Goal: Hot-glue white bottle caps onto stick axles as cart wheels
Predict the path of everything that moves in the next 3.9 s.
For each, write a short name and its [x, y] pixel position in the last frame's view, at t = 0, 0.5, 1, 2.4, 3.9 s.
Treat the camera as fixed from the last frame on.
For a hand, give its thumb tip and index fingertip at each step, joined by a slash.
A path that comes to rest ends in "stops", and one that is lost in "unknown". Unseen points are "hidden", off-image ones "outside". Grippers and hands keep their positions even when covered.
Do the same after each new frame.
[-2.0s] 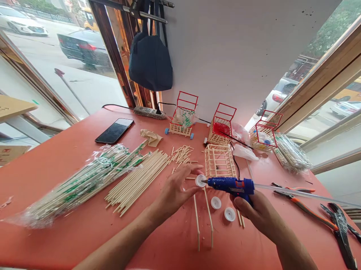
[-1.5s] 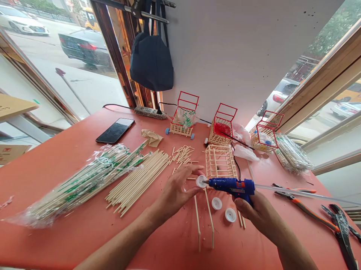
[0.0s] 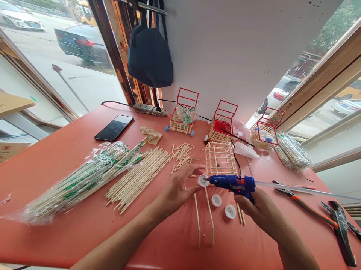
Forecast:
right hand: [232, 191]/[242, 205] [232, 193]/[230, 198] [231, 192]/[226, 196] [235, 194]/[229, 202] [235, 194]/[230, 201]

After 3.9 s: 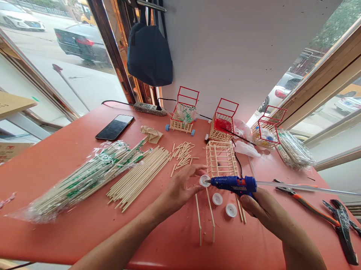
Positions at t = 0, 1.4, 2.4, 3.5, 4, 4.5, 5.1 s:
left hand: [206, 185]/[207, 168] [206, 186]/[207, 169] [207, 186]/[208, 170] [205, 186]/[208, 169] [206, 185]/[208, 175] [205, 186]/[205, 179] [204, 185]/[204, 179]
right hand: [236, 192]/[231, 200] [237, 192]/[233, 199] [237, 192]/[236, 201] [237, 192]/[237, 204] [237, 191]/[240, 205] [235, 192]/[230, 200] [233, 194]/[227, 199]

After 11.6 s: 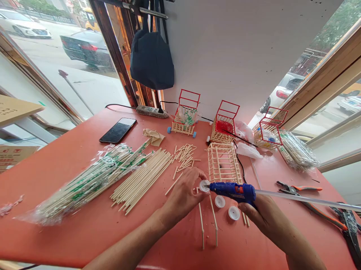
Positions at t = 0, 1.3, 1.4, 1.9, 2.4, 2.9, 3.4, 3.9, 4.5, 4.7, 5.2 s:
right hand: [235, 199]/[237, 210] [235, 198]/[235, 207] [236, 199]/[235, 208] [235, 200]/[236, 210] [235, 199]/[237, 210] [235, 200]/[243, 216] [234, 201]/[236, 212] stops

